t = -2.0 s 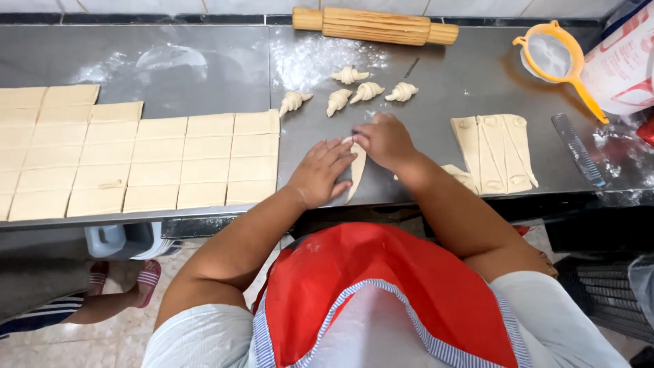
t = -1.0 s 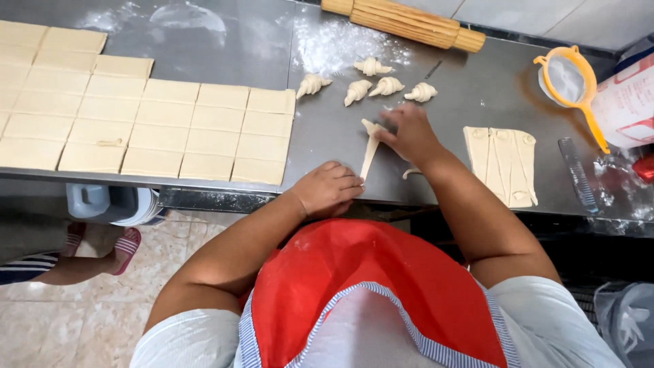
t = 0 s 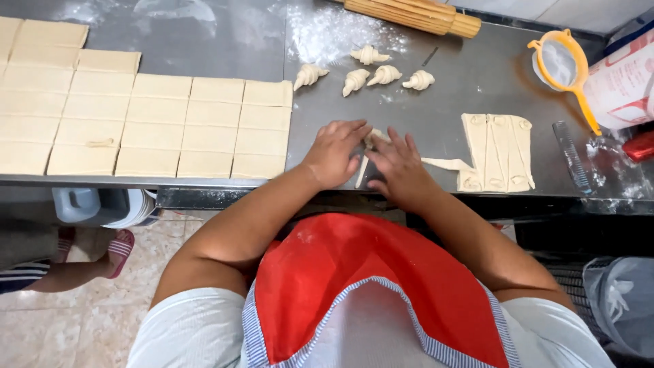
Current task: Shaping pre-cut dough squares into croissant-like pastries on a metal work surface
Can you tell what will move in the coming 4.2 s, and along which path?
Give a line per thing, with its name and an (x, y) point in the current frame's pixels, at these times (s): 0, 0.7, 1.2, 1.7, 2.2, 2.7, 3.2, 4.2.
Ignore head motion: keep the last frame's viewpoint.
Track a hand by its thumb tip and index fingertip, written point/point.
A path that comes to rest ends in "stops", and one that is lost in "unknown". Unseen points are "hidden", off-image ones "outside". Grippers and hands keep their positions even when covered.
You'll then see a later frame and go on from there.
pastry dough piece: (373, 142) (365, 166) (361, 188) (442, 87) (455, 75) stops
pastry dough piece: (459, 171) (459, 171) (459, 171) (459, 171) (459, 171) (467, 171) (469, 173) (407, 149)
left hand: (358, 160)/(371, 132) (352, 189)/(369, 177) (350, 196)/(362, 178) (347, 189)/(346, 163) (346, 174)/(347, 167) (462, 184)/(474, 151) (458, 164)/(473, 158) (428, 143)/(424, 123)
right hand: (365, 184)/(365, 150) (365, 197)/(368, 161) (354, 198)/(364, 170) (441, 99)/(446, 80) (466, 114)/(474, 94) (468, 173)/(472, 168) (467, 183)/(475, 169) (425, 129)/(429, 118)

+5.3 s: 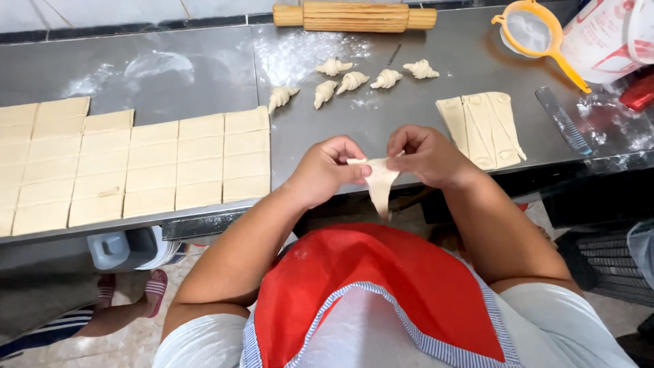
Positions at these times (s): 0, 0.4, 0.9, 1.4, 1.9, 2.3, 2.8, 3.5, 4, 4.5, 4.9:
pastry dough piece: (379, 179) (364, 140) (366, 140) (367, 142) (366, 142) (368, 150) (360, 156) (363, 125) (365, 107) (361, 128) (363, 131)
left hand: (370, 168)/(363, 157) (364, 122)/(363, 115) (359, 129)/(359, 124) (361, 159)/(357, 118) (384, 150)/(369, 109) (365, 200)/(365, 151) (356, 202)/(366, 180) (347, 196)/(369, 182) (344, 194)/(368, 181) (349, 193)/(369, 187) (344, 198)/(370, 188)
right hand: (388, 163)/(394, 152) (370, 131)/(369, 120) (380, 133)/(373, 122) (379, 157)/(383, 120) (365, 159)/(369, 114) (374, 183)/(381, 139) (365, 161)/(361, 145) (364, 132)/(363, 117) (367, 113)/(365, 98) (371, 159)/(367, 128) (366, 133)/(373, 101)

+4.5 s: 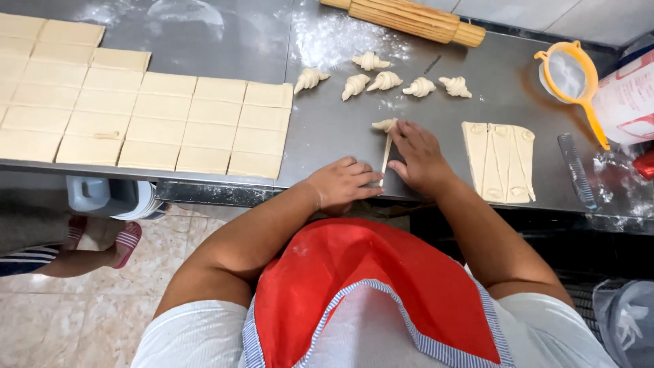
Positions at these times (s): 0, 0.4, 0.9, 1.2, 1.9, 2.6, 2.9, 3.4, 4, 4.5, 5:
pastry dough piece: (387, 128) (388, 131) (385, 153) (386, 170) (385, 188) (498, 78) (485, 79) (488, 86) stops
pastry dough piece: (476, 144) (476, 144) (476, 144) (476, 144) (476, 144) (476, 144) (476, 144) (475, 140) (455, 161) (395, 160) (385, 196)
left hand: (360, 191)/(382, 190) (353, 195)/(383, 191) (363, 200)/(381, 181) (378, 180)/(392, 161) (363, 203)/(373, 201) (350, 178)/(354, 169) (350, 175)/(353, 168) (351, 176)/(349, 171) (424, 169)/(420, 128) (412, 166)/(408, 148) (396, 180)/(391, 172)
right hand: (388, 162)/(392, 129) (388, 134)/(404, 103) (386, 187)/(394, 150) (383, 207)/(386, 178) (376, 197)/(380, 175) (499, 85)/(506, 70) (490, 85)/(499, 68) (478, 129)/(480, 120) (457, 157)/(451, 137) (408, 156)/(411, 139) (399, 167)/(395, 164)

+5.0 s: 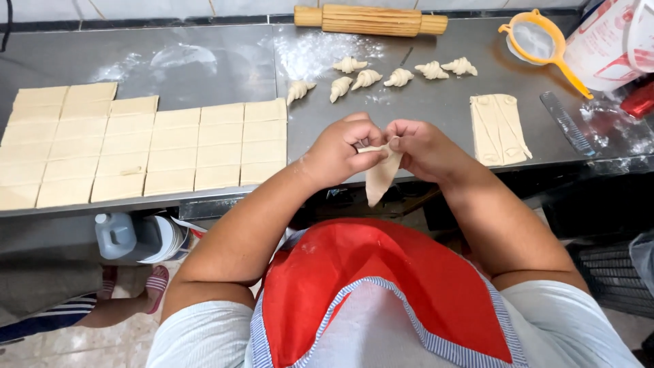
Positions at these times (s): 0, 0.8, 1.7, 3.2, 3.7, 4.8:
pastry dough piece: (380, 169) (371, 129) (371, 127) (370, 144) (369, 144) (368, 131)
left hand: (386, 151)/(380, 145) (364, 108)/(364, 106) (359, 124)/(358, 109) (371, 161)/(367, 123) (361, 185)/(369, 165) (351, 184)/(363, 178)
right hand: (389, 143)/(384, 142) (376, 114)/(377, 106) (388, 133)/(389, 107) (371, 172)/(376, 125) (369, 142)/(370, 130) (371, 137)/(371, 123)

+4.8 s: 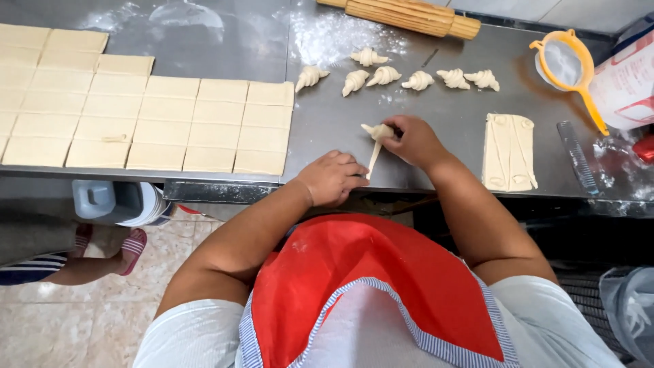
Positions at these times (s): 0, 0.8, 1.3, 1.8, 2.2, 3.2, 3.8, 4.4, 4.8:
pastry dough piece: (379, 135) (376, 154) (374, 169) (374, 170) (436, 105) stops
pastry dough piece: (494, 168) (494, 168) (494, 168) (494, 168) (493, 165) (492, 159) (437, 131) (397, 159) (366, 190)
left hand: (352, 188)/(366, 184) (362, 174)/(377, 142) (350, 189)/(369, 177) (344, 182)/(349, 161) (345, 183)/(347, 175) (354, 178)/(354, 171) (450, 147)/(451, 125) (407, 176)/(400, 156) (385, 200)/(376, 190)
right hand: (381, 141)/(383, 125) (376, 196)/(371, 175) (372, 178)/(381, 151) (375, 178)/(381, 154) (437, 117)/(448, 92) (499, 163)/(499, 158) (453, 147)/(454, 127) (397, 166)/(408, 158) (372, 190)/(391, 187)

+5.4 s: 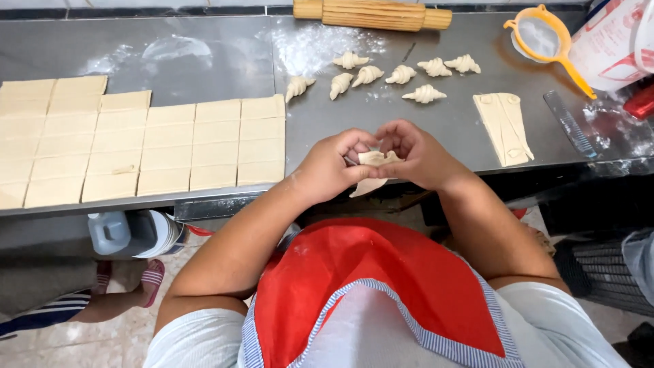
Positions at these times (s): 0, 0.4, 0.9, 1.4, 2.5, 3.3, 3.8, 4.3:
pastry dough piece: (374, 166) (373, 142) (367, 129) (368, 120) (369, 131) (361, 149) (359, 136) (354, 100)
left hand: (380, 174)/(373, 147) (367, 132)/(365, 125) (356, 117)/(359, 117) (364, 153)/(355, 116) (370, 148)/(362, 111) (358, 187)/(365, 163) (349, 182)/(368, 172) (350, 177)/(367, 173)
right hand: (376, 178)/(379, 142) (377, 134)/(378, 125) (375, 118)/(373, 116) (372, 163)/(377, 118) (368, 169)/(378, 117) (363, 149)/(362, 131) (361, 146)/(361, 133) (353, 109)/(354, 94)

